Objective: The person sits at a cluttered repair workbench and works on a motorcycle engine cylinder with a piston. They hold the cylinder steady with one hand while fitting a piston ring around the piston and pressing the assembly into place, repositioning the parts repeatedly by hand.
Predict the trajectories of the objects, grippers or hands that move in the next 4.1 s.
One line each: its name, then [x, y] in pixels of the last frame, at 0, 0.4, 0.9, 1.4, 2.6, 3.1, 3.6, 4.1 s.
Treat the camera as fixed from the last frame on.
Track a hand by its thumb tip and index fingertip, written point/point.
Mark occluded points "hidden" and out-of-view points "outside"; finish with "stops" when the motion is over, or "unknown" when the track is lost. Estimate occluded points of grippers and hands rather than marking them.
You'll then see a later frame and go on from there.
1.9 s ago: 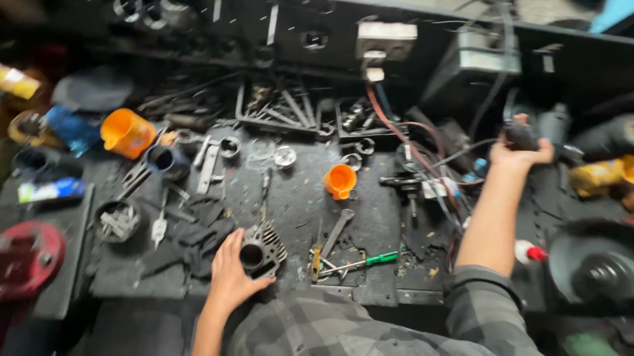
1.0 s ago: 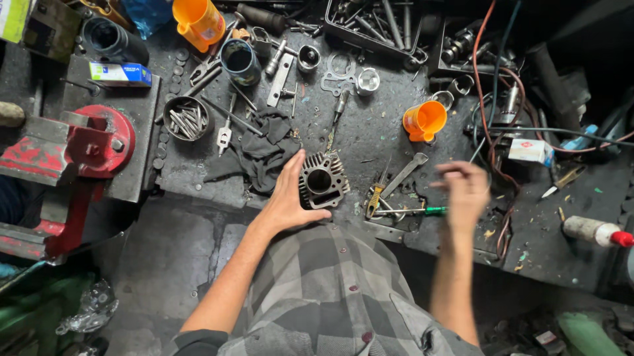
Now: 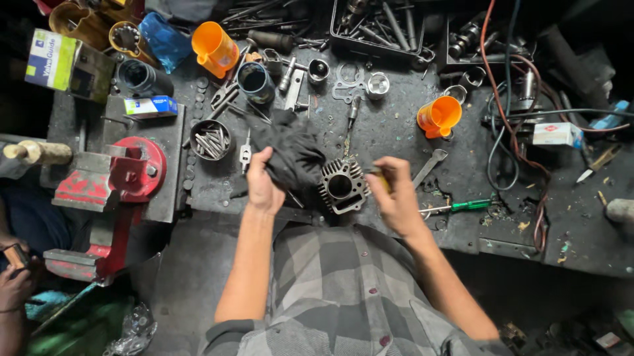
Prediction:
dark grey rag: [292, 155] [289, 161] [225, 160] [294, 170] [257, 107] [269, 135] stops
small yellow-handled scraper: [380, 180] [373, 187] [364, 196] [341, 203] [431, 188] [372, 225] [378, 216] [367, 221]
left hand: [265, 149]/[286, 141] [248, 156]/[280, 137] [177, 163]/[197, 135] [256, 149]/[281, 138] [283, 129]/[256, 111] [362, 238]/[353, 181] [349, 221]/[358, 179] [347, 219]/[360, 180]
right hand: [368, 178]/[378, 163] [316, 198]/[317, 193] [369, 189]/[364, 191] [332, 203]/[335, 193] [440, 190]/[436, 172] [368, 228]/[372, 221] [370, 220]/[373, 216] [364, 224]/[368, 220]

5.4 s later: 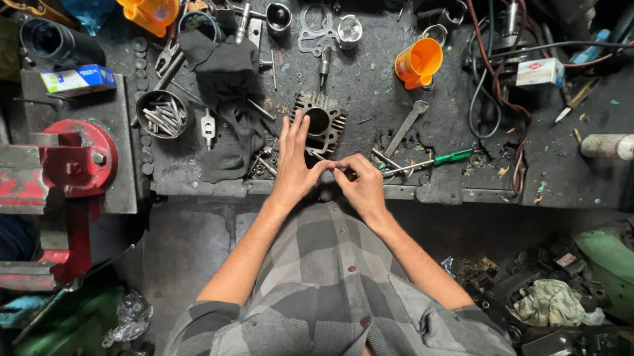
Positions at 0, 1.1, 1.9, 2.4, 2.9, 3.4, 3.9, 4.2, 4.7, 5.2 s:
small yellow-handled scraper: [335, 165] [346, 161] [356, 152] [354, 156] [355, 157] [360, 148] [360, 154] [364, 148] [366, 135] [360, 137]
left hand: [335, 166]/[306, 116] [339, 155]/[317, 110] [346, 147]/[322, 103] [344, 149]/[324, 105] [342, 149]/[321, 104] [349, 145]/[325, 101] [350, 149]/[332, 113] [352, 145]/[328, 107] [353, 134]/[324, 102] [350, 134]/[329, 94]
right hand: [336, 170]/[338, 164] [342, 162]/[345, 157] [351, 155]/[353, 151] [347, 157]/[350, 153] [349, 155]/[351, 150] [353, 153]/[357, 149] [351, 152]/[357, 148] [354, 147]/[358, 142] [356, 139]/[358, 133] [352, 138]/[357, 132]

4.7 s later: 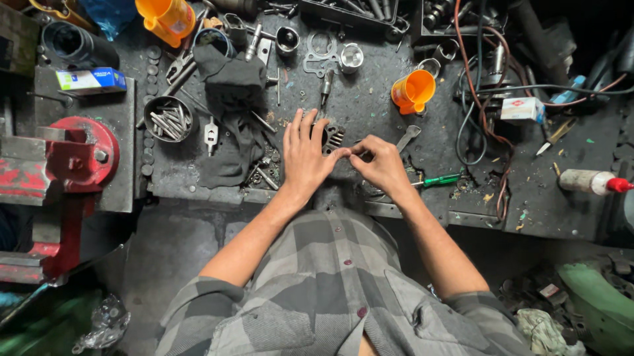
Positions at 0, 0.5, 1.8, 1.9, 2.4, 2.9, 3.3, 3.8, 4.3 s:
finned engine cylinder: [321, 136] [320, 134] [318, 131] [319, 130] [319, 134] [311, 129] stops
small yellow-handled scraper: [361, 154] [355, 156] [357, 146] [357, 137] [372, 140] [348, 157] [337, 160] [346, 156] [348, 156]
left hand: [348, 152]/[324, 120] [345, 152]/[328, 113] [348, 140]/[327, 108] [344, 130]/[327, 108] [342, 150]/[304, 108] [289, 158]/[306, 95] [333, 160]/[305, 109] [337, 156]/[314, 110] [335, 156]/[314, 111]
right hand: [351, 157]/[354, 152] [348, 156]/[353, 151] [348, 143]/[353, 140] [349, 139]/[354, 135] [366, 134]/[371, 129] [345, 161]/[347, 155] [335, 163]/[335, 157] [340, 155]/[341, 150] [338, 159]/[339, 153]

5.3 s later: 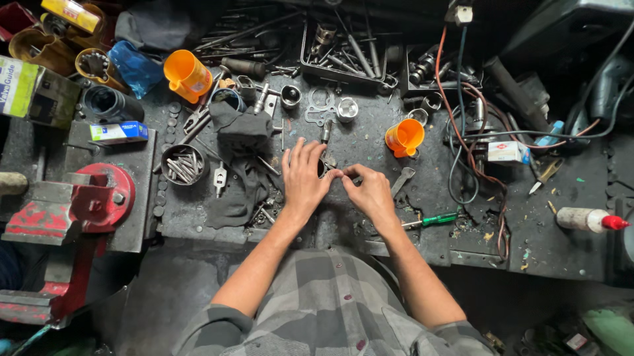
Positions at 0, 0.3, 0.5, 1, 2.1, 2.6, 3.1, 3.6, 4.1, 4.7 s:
small yellow-handled scraper: [352, 176] [354, 175] [356, 176] [364, 184] [348, 191] [350, 185] [352, 187] [354, 189] [360, 187] [369, 186]
left hand: [341, 172]/[318, 145] [341, 173]/[324, 146] [343, 174]/[325, 150] [334, 189]/[292, 151] [339, 186]/[319, 152] [340, 179]/[316, 142] [340, 175]/[320, 143] [344, 182]/[323, 148] [348, 181]/[331, 154] [342, 187]/[308, 151]
right hand: [345, 176]/[348, 171] [346, 176]/[348, 172] [348, 176]/[350, 171] [355, 185]/[358, 176] [341, 191]/[345, 185] [337, 183]/[342, 177] [344, 182]/[348, 180] [344, 189]/[349, 182] [350, 191]/[353, 185] [359, 184]/[364, 176]

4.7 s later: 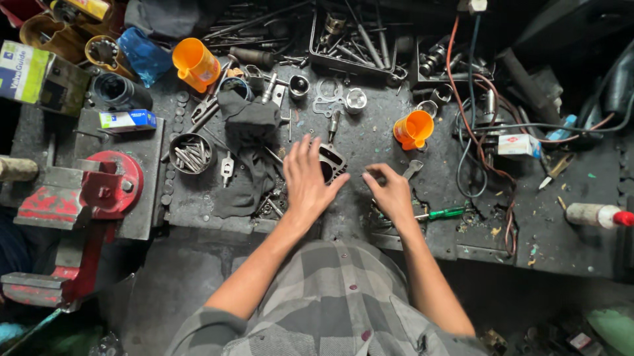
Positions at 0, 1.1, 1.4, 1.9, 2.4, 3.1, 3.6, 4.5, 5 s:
finned engine cylinder: [325, 165] [315, 174] stops
small yellow-handled scraper: [374, 177] [334, 202] [341, 204] [347, 204] [348, 202] [348, 196] [344, 206] [349, 200] [342, 207]
left hand: [347, 178]/[314, 140] [326, 206]/[298, 160] [333, 198]/[299, 160] [339, 196]/[311, 157] [337, 198]/[321, 166] [334, 197]/[322, 163] [332, 201]/[322, 165] [340, 194]/[323, 168] [331, 206]/[327, 168]
right hand: [364, 175]/[370, 167] [330, 205]/[334, 201] [333, 206]/[338, 201] [338, 205]/[345, 201] [341, 203]/[347, 200] [340, 195]/[345, 192] [333, 206]/[341, 202] [340, 200]/[347, 197] [333, 209]/[338, 204]

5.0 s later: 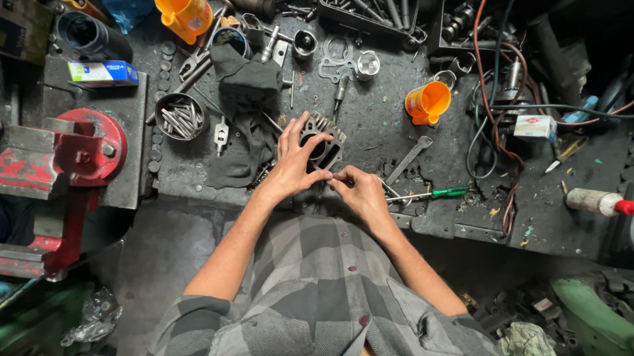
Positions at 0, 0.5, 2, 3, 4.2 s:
small yellow-handled scraper: [342, 180] [350, 173] [342, 174] [350, 171] [358, 164]
left hand: [331, 178]/[328, 137] [339, 168]/[326, 139] [337, 173]/[324, 140] [341, 166]/[326, 136] [347, 155]/[326, 150]
right hand: [332, 182]/[337, 177] [342, 173]/[348, 171] [339, 178]/[345, 174] [341, 172]/[348, 170] [348, 163]/[357, 164]

